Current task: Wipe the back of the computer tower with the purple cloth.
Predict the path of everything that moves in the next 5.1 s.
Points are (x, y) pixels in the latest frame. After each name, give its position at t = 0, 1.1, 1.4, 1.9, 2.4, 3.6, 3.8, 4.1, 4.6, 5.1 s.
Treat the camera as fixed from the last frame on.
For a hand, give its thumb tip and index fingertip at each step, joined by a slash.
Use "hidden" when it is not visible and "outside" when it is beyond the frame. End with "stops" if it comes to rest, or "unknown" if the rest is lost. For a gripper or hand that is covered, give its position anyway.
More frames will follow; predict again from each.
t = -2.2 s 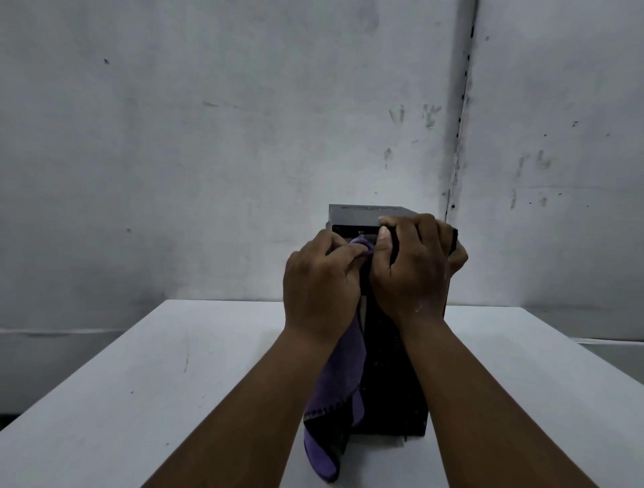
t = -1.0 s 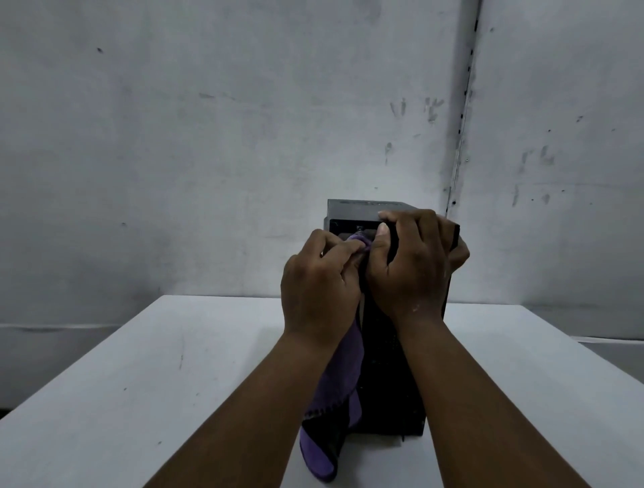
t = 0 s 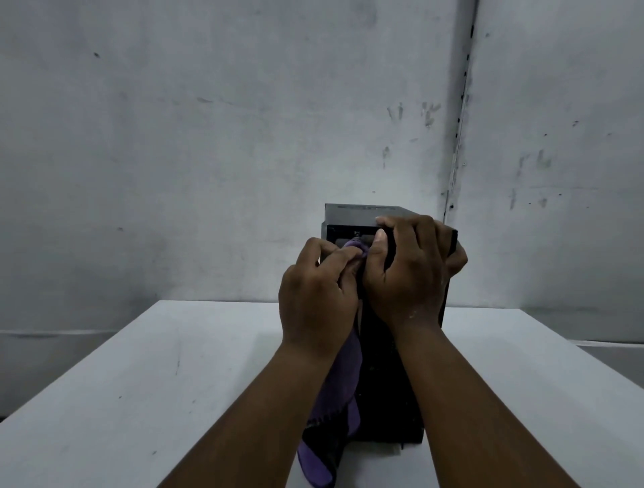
purple cloth: (340, 374) (331, 365) (337, 375) (296, 382) (288, 389) (347, 403) (347, 419) (364, 381) (352, 390) (344, 413)
black computer tower: (381, 328) (381, 329) (381, 330) (380, 319) (380, 319) (374, 320) (374, 320) (368, 322) stops
left hand: (352, 258)/(351, 247) (348, 244)/(346, 236) (333, 277)/(336, 266) (326, 233)/(335, 228) (289, 220)/(298, 217) (352, 241)/(357, 224) (354, 240)/(356, 224) (349, 238)/(354, 224) stops
right hand: (384, 235)/(383, 224) (385, 236)/(384, 224) (381, 241)/(382, 226) (328, 257)/(336, 223) (297, 242)/(309, 212) (352, 287)/(353, 276) (347, 316)/(351, 304) (390, 266)/(392, 254) (381, 276)/(385, 265) (377, 295)/(373, 285)

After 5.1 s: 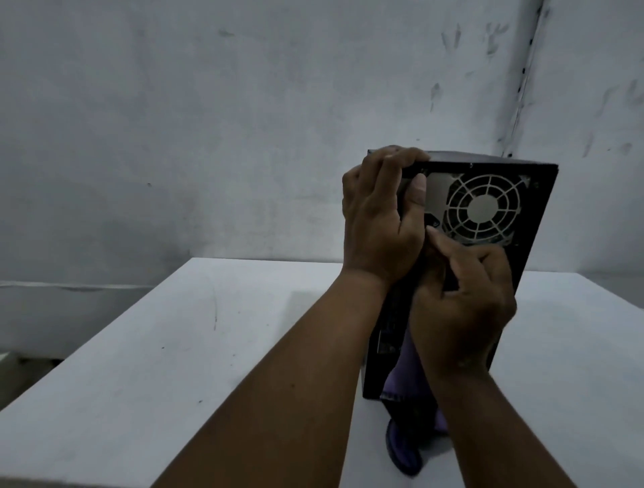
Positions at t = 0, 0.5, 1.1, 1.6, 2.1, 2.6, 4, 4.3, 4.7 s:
purple cloth: (408, 377) (405, 392) (396, 406) (399, 409) (399, 419) (432, 402) (437, 416) (433, 418) (423, 422)
right hand: (449, 246)/(442, 235) (437, 261)/(435, 250) (405, 292)/(408, 283) (403, 306)/(407, 291) (386, 331)/(388, 313) (443, 279)/(446, 265) (462, 292)/(468, 285) (457, 303)/(462, 294) (446, 328)/(453, 320)

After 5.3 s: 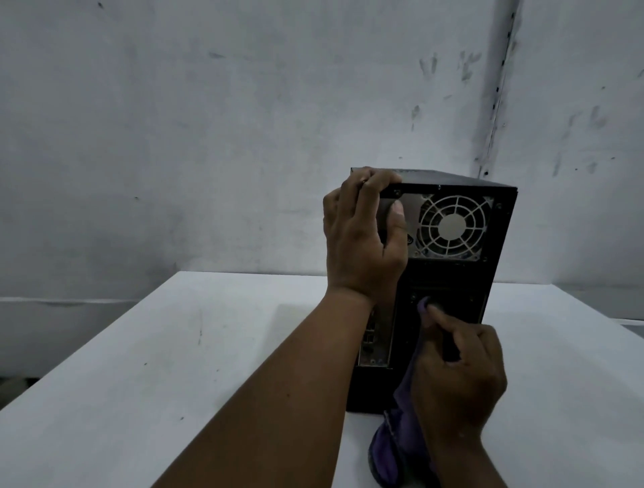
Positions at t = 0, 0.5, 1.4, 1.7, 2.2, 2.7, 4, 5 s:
purple cloth: (402, 423) (403, 422) (408, 421) (409, 426) (409, 431) (406, 430) (396, 440) (376, 398)
left hand: (393, 208)/(392, 181) (393, 208)/(393, 182) (394, 207)/(391, 182) (394, 208)/(391, 181) (394, 208)/(392, 183) (395, 209)/(394, 182) (396, 211)/(393, 184) (394, 276)/(391, 279)
right hand: (429, 322)/(436, 316) (427, 324)/(436, 327) (428, 307)/(435, 302) (429, 313)/(436, 306) (426, 315)/(433, 309) (424, 316)/(432, 310) (409, 355)/(415, 351) (390, 202)/(405, 163)

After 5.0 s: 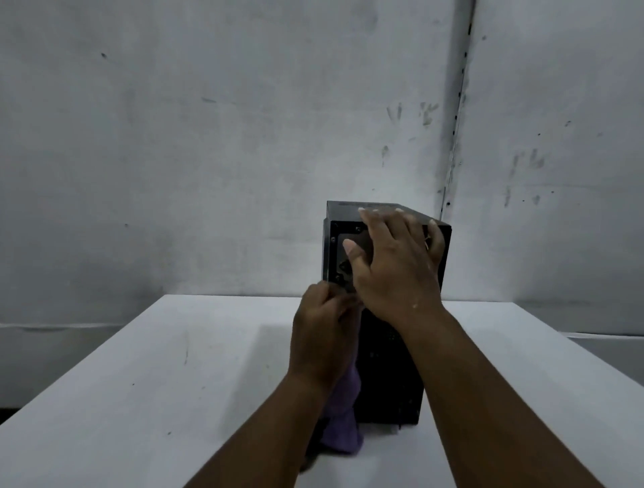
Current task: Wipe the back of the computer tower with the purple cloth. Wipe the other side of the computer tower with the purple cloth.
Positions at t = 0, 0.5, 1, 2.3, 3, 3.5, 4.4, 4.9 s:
purple cloth: (342, 402) (346, 419) (347, 428) (300, 421) (320, 406) (293, 378) (290, 402) (286, 379)
black computer tower: (380, 320) (382, 317) (379, 317) (378, 316) (365, 321) (353, 320) (370, 321) (373, 324)
left hand: (357, 297)/(355, 301) (358, 327)/(355, 330) (358, 338)/(356, 337) (385, 381)/(384, 363) (306, 309)/(305, 308) (281, 271)/(278, 279) (278, 284)/(271, 298) (301, 267)/(296, 277)
right hand: (351, 238)/(364, 206) (339, 246)/(362, 217) (338, 248)/(362, 218) (325, 268)/(359, 222) (337, 252)/(380, 222) (386, 270)/(394, 231) (377, 216)/(390, 206) (352, 218)/(367, 221)

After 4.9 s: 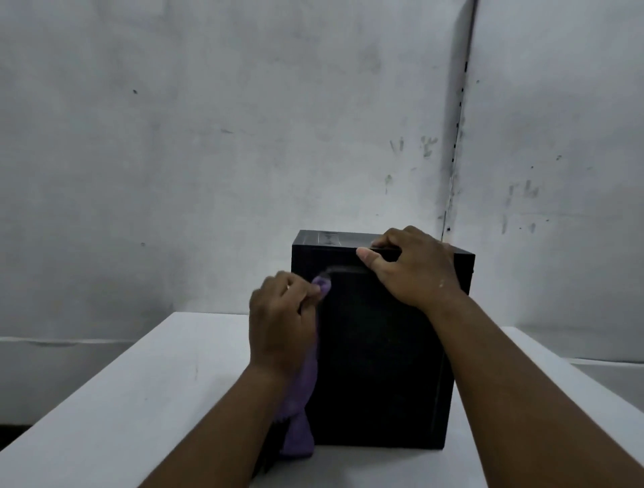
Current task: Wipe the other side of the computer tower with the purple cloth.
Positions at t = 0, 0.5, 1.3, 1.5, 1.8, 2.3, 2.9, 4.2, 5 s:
purple cloth: (300, 392) (306, 386) (307, 375) (306, 348) (323, 387) (350, 365) (350, 368) (367, 365) (381, 358)
black computer tower: (380, 342) (379, 342) (378, 340) (376, 339) (374, 340) (378, 340) (380, 341) (395, 342) (369, 335)
left hand: (314, 287)/(310, 297) (321, 290)/(315, 294) (305, 281)/(306, 279) (330, 252)/(327, 251) (360, 290)/(352, 292) (367, 269)/(362, 265) (376, 263)/(369, 261) (382, 263)/(382, 256) (339, 249)/(340, 243)
right hand: (361, 244)/(375, 247) (362, 247)/(376, 246) (386, 231)/(398, 250) (380, 234)/(396, 245) (391, 228)/(395, 244) (396, 229)/(395, 236) (396, 229)/(395, 239) (391, 274)/(374, 236) (416, 264)/(416, 248)

